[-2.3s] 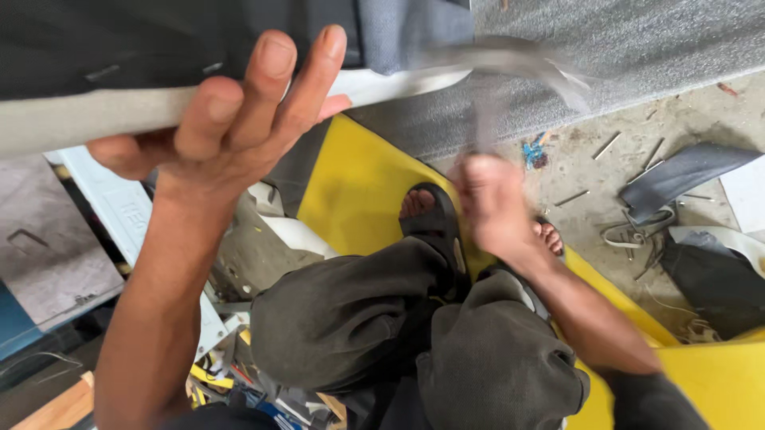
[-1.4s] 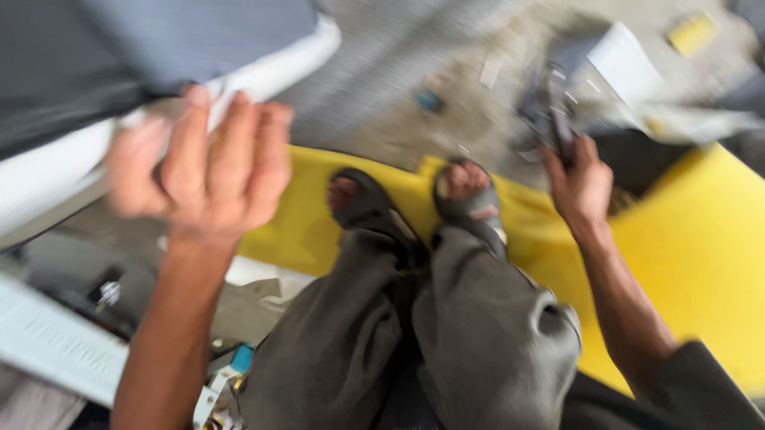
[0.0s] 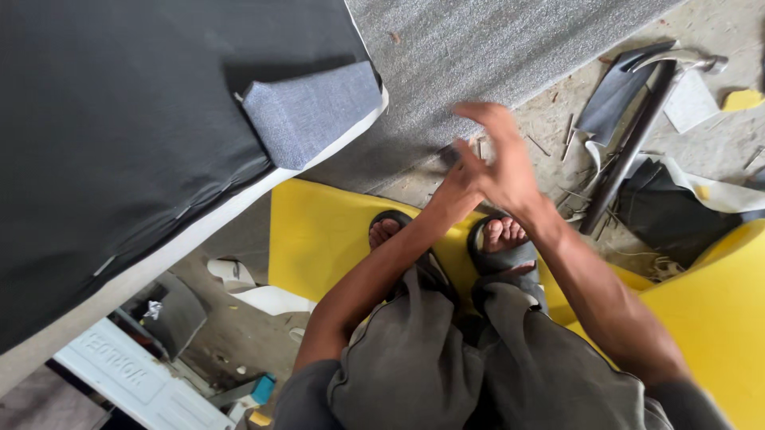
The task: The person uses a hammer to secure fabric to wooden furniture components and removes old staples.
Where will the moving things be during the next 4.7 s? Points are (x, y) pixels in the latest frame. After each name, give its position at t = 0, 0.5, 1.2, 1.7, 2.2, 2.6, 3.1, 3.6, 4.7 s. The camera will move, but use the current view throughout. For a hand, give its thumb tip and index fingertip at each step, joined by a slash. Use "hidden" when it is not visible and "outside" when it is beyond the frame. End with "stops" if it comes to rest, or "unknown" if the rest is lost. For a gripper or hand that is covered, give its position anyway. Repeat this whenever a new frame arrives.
claw hammer: (639, 129) (639, 129) (639, 129) (639, 129) (639, 129) (639, 129) (639, 129) (639, 129) (703, 175)
wooden slat wrapped in blue-grey fabric: hidden hidden outside (553, 158) (497, 197) (509, 210) (555, 144) (579, 124) (568, 132)
steel nail: hidden hidden hidden hidden hidden hidden hidden (584, 182) (618, 90)
left hand: (484, 187)/(498, 168) (464, 196)/(476, 179) (455, 207)/(473, 181) (495, 189)/(506, 161) (523, 174)/(515, 158) (517, 213)/(507, 176) (554, 142)/(552, 115) (555, 189)/(582, 176) (597, 94)/(619, 82)
right hand: (458, 146)/(459, 112) (349, 132)/(338, 53) outside (544, 233)/(562, 220) (602, 177)/(622, 163) (589, 212)/(588, 197) (680, 174)/(689, 169) (580, 186)/(583, 179) (702, 201)/(671, 223)

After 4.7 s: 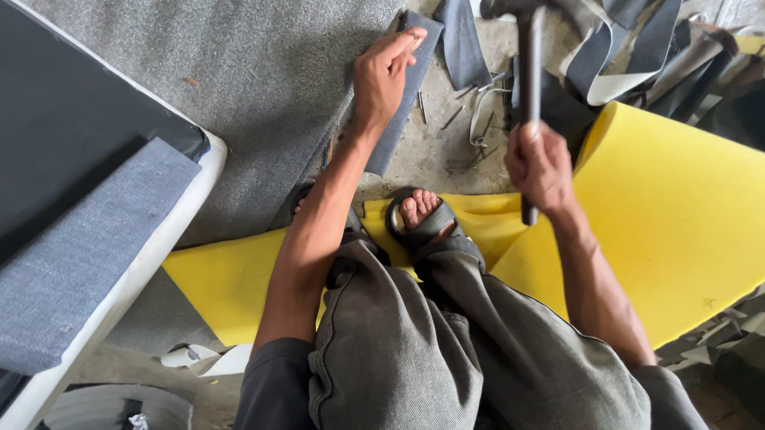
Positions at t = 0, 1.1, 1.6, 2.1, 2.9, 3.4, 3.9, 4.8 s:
claw hammer: (530, 90) (484, 112) (475, 113) (466, 101) (476, 77) (526, 114) (464, 102) (471, 118)
wooden slat wrapped in blue-grey fabric: (402, 96) (406, 97) (417, 91) (413, 67) (404, 60) (400, 71) (401, 75) (401, 61)
left hand: (408, 47)/(420, 28) (412, 46)/(420, 30) (440, 75)/(429, 20) (430, 85)/(421, 38) (420, 86)/(414, 36) (415, 100)/(409, 55) (416, 95)/(409, 48) (412, 98)/(401, 54)
right hand: (531, 122)/(519, 150) (474, 152)/(476, 155) (516, 150)/(501, 131) (475, 129)/(474, 127) (492, 111)/(490, 125) (499, 139)/(500, 150) (481, 125)/(499, 124) (481, 137)/(480, 138)

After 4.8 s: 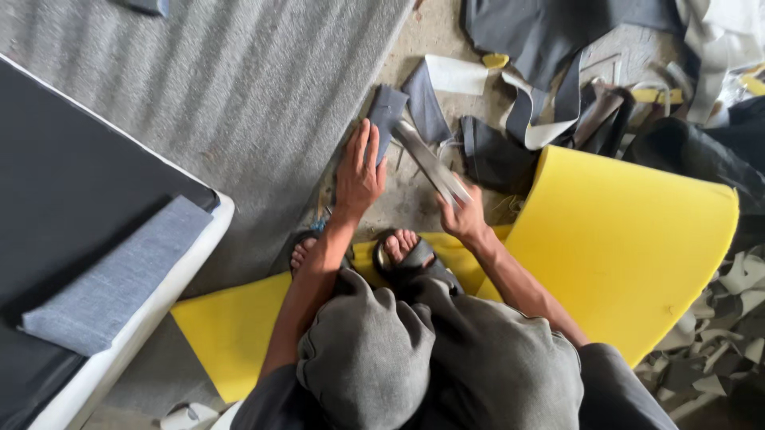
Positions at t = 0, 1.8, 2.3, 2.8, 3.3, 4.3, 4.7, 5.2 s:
claw hammer: (436, 177) (495, 150) stops
wooden slat wrapped in blue-grey fabric: (374, 137) (378, 194) (369, 175) (378, 145) (378, 145) (402, 160) (421, 155) (339, 158)
steel nail: hidden hidden hidden (412, 199) (361, 192) (362, 204) (358, 194) (350, 180)
small blue scrap with wooden stick: (318, 223) (318, 223) (318, 223) (318, 223) hidden hidden hidden (385, 218)
left hand: (385, 164)/(372, 132) (372, 172)/(402, 172) (366, 156)/(385, 148) (395, 214)/(406, 196) (357, 195)/(362, 189) (370, 194)/(369, 191) (397, 200)/(400, 197) (347, 181)/(352, 174)
right hand: (439, 189)/(442, 190) (411, 162)/(402, 154) (426, 163)/(421, 151) (412, 205)/(415, 188) (480, 194)/(496, 170) (387, 253)/(370, 235) (418, 227)/(415, 220) (402, 224)/(400, 218)

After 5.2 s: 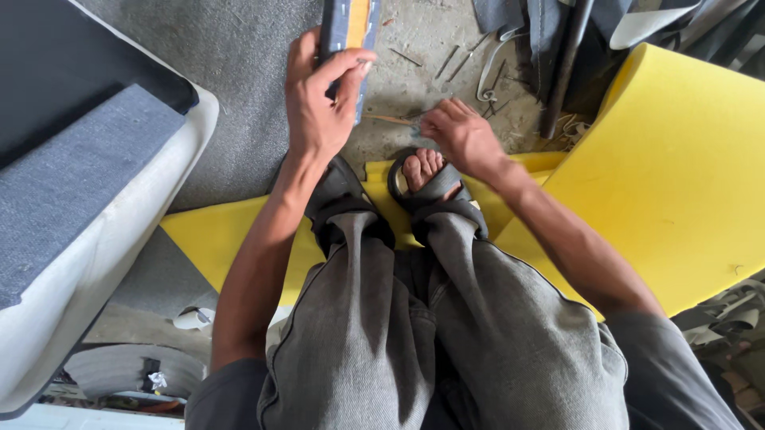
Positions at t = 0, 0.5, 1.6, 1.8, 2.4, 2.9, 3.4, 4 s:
claw hammer: (571, 45) (571, 45) (571, 45) (571, 45) (575, 23) (567, 78) (496, 56) (504, 69)
wooden slat wrapped in blue-grey fabric: (350, 30) (348, 35) (431, 27) (414, 11) stops
steel nail: (366, 66) (361, 75) (395, 88) (389, 72) (415, 10) outside outside hidden
left hand: (361, 67)/(368, 55) (357, 81)/(362, 71) (392, 89)/(395, 82) (386, 75)/(390, 66) outside outside outside outside
right hand: (430, 134)/(428, 126) (434, 69)/(434, 56) (431, 55)/(456, 11) (433, 55)/(454, 7) (547, 75)/(572, 64) (528, 126)/(511, 148) (491, 115)/(489, 128) (496, 113)/(490, 130)

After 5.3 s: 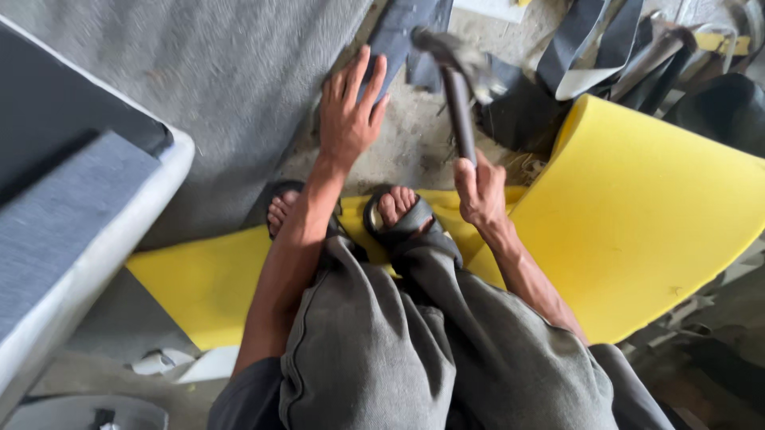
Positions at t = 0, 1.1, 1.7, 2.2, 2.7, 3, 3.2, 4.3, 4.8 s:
claw hammer: (460, 113) (448, 93) (466, 106) (483, 116) (505, 117) (512, 139) (502, 139) (448, 142) (417, 183)
wooden slat wrapped in blue-grey fabric: (385, 50) (385, 50) (385, 50) (385, 50) (385, 50) (385, 50) (385, 50) (359, 91) (352, 93)
left hand: (388, 91)/(382, 53) (390, 84)/(382, 45) (388, 93)/(382, 49) (387, 89)/(375, 50) (415, 110)/(430, 91) (419, 110)/(427, 96) (359, 123)/(365, 107) (350, 125)/(351, 123) (352, 136)/(354, 127)
right hand: (464, 159)/(462, 171) (464, 135)/(463, 159) (461, 151)/(452, 170) (465, 142)/(460, 160) (497, 150)/(488, 176) (500, 172)/(483, 194) (497, 170)/(480, 191) (454, 180)/(448, 202) (437, 210)/(447, 211)

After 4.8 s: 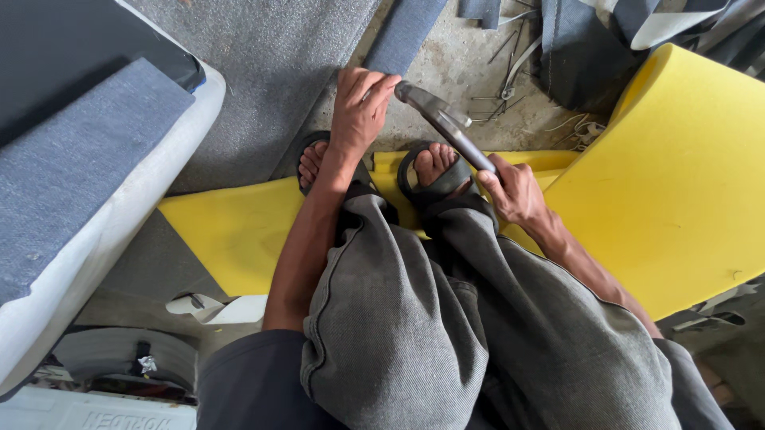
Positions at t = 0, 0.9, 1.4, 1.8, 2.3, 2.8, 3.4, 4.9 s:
claw hammer: (460, 141) (469, 156) (461, 136) (463, 140) (465, 162) (459, 145) (478, 131) (504, 113)
wooden slat wrapped in blue-grey fabric: (406, 26) (400, 37) (422, 21) (420, 17) (418, 3) (424, 16) (410, 13) (415, 28)
left hand: (391, 86)/(396, 75) (388, 90)/(395, 77) (390, 92)/(399, 82) (400, 95)/(386, 54) (394, 82)/(396, 71) (392, 89)/(397, 78) (397, 94)/(384, 51) (395, 86)/(382, 52)
right hand: (479, 172)/(487, 175) (488, 176)/(480, 176) (485, 171)/(489, 173) (483, 173)/(489, 180) (488, 188)/(490, 179) (478, 183)/(483, 170) (496, 171)/(497, 188) (508, 160)/(503, 179)

